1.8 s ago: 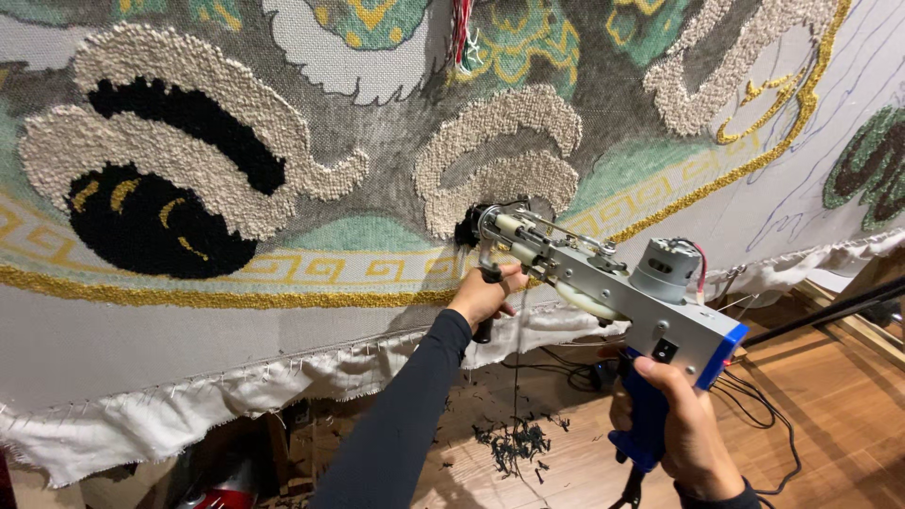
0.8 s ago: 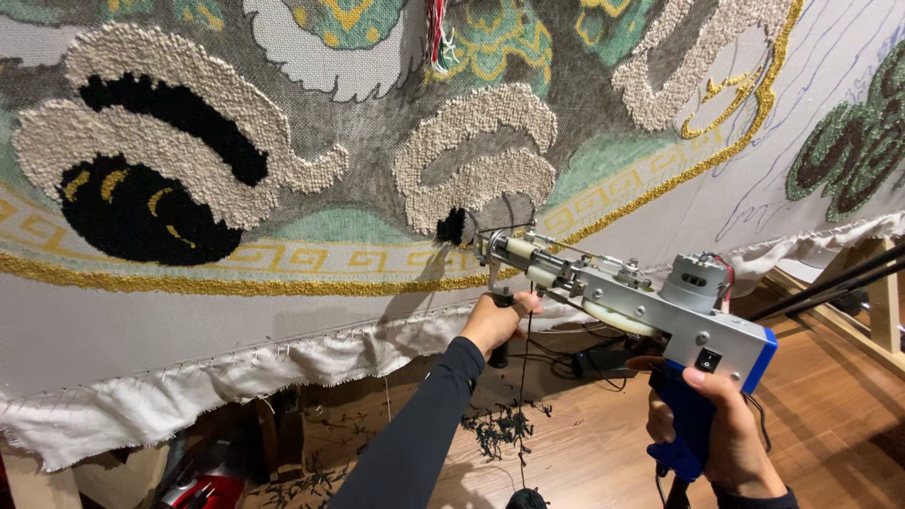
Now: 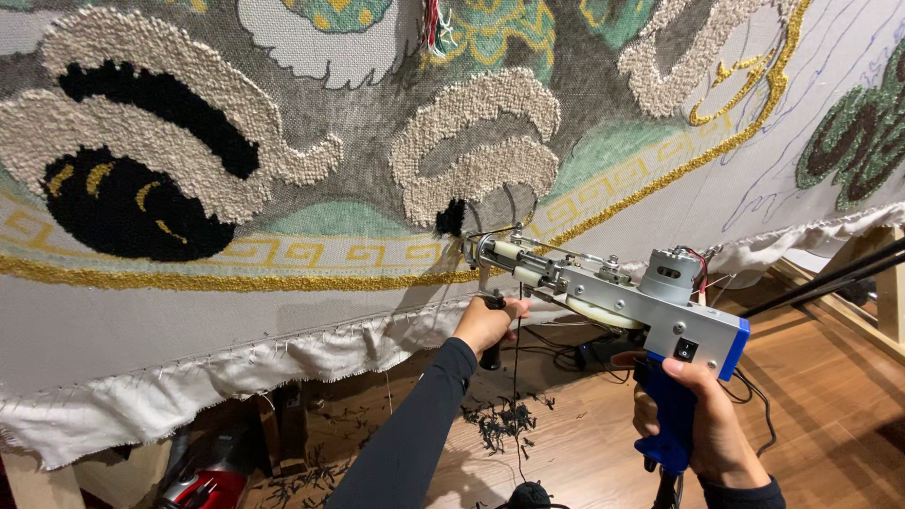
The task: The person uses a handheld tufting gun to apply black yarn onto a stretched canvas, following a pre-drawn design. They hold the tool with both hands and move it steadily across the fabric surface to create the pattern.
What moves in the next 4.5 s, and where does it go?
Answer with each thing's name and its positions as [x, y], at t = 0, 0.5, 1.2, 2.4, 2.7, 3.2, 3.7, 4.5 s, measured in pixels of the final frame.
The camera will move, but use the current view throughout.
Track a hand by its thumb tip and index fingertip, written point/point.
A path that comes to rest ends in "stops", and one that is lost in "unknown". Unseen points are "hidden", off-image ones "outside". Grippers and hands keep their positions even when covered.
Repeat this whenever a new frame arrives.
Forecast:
silver and blue tufting gun: [632, 305] [623, 303] [597, 292] [578, 289] [583, 279] [587, 276] [588, 274] [621, 284]
left hand: [527, 301]/[527, 307] [522, 299]/[521, 308] [506, 287]/[505, 293] [491, 269]/[490, 268] [493, 262]/[490, 263] [491, 257]/[492, 257] [494, 255]/[491, 252] [513, 266]/[508, 257]
right hand: [670, 365]/[621, 361] [659, 357]/[613, 358] [623, 347]/[585, 346] [584, 340]/[566, 354] [590, 336]/[566, 344] [591, 330]/[580, 347] [593, 330]/[570, 342] [642, 346]/[599, 336]

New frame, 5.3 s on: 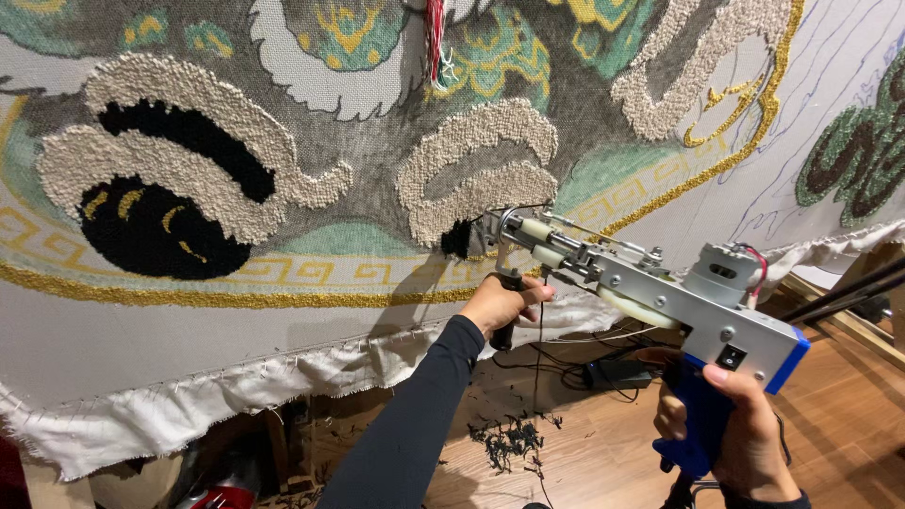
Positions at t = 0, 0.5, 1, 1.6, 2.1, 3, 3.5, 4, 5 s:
silver and blue tufting gun: [670, 305] [637, 317] [626, 315] [617, 314] [614, 312] [581, 303] [572, 305] [572, 302] [578, 293]
left hand: [551, 292]/[547, 294] [533, 311]/[534, 319] [529, 327]/[523, 329] [525, 330]/[511, 333] [525, 327]/[509, 330] [499, 304]/[497, 313] [493, 293]/[496, 299] [491, 286]/[489, 303] [492, 278]/[489, 285]
right hand: [714, 368]/[653, 358] [682, 374]/[628, 368] [664, 367]/[618, 365] [655, 366]/[610, 366] [650, 362]/[604, 362] [601, 358]/[574, 359] [586, 358]/[576, 366] [585, 352]/[570, 365] [582, 342]/[565, 355]

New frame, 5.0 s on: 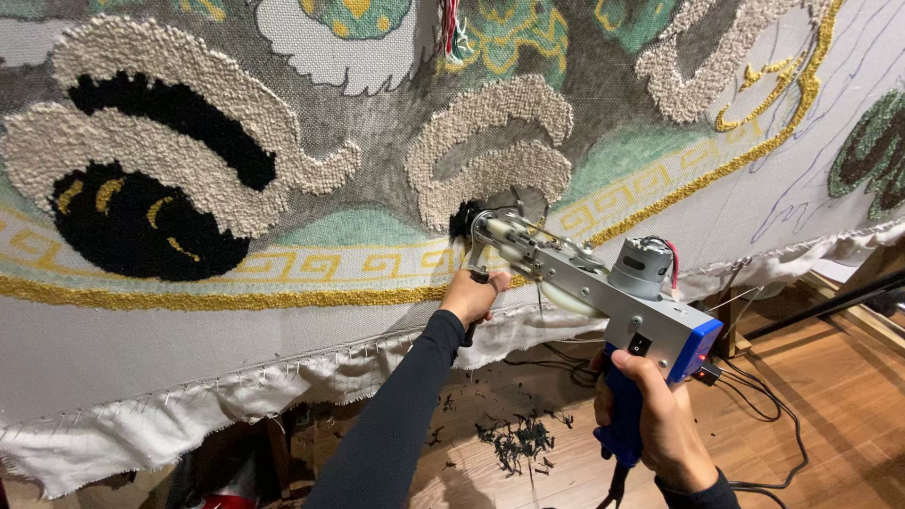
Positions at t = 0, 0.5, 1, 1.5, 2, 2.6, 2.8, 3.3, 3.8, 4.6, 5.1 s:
silver and blue tufting gun: [608, 294] [610, 291] [609, 294] [616, 290] [619, 291] [696, 312] [727, 314] [717, 327] [670, 325] [656, 315] [656, 314]
left hand: [509, 275]/[505, 282] [509, 271]/[506, 272] [508, 272]/[505, 275] [510, 266]/[506, 270] [514, 268]/[507, 272] [563, 289]/[567, 295] [577, 291]/[574, 300] [575, 304]/[580, 309] [550, 329]/[551, 336] [542, 329]/[536, 334] [539, 327]/[535, 333]
right hand: [622, 354]/[599, 366] [623, 355]/[600, 365] [622, 356]/[601, 367] [628, 354]/[603, 363] [634, 358]/[599, 360] [744, 382]/[689, 381] [788, 396]/[701, 376] [785, 402]/[705, 383] [722, 391]/[663, 385] [702, 377]/[646, 375] [699, 374]/[645, 372]

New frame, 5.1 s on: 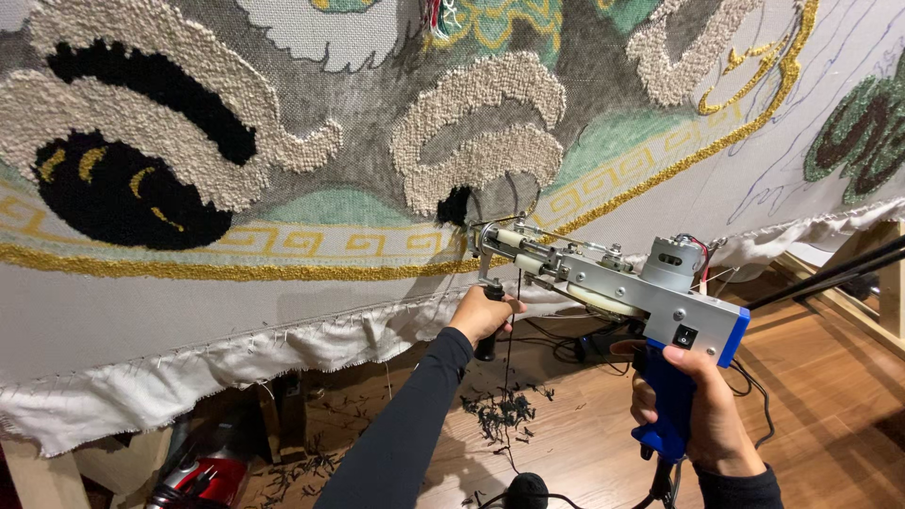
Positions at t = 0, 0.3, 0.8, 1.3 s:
silver and blue tufting gun: [633, 293] [632, 293] [606, 281] [591, 287]
left hand: [522, 306]/[518, 311] [522, 303]/[516, 310] [515, 280]/[511, 286] [505, 270]/[504, 283]
right hand: [670, 350]/[620, 348] [669, 350]/[616, 349] [634, 338]/[608, 351] [613, 344]/[596, 353]

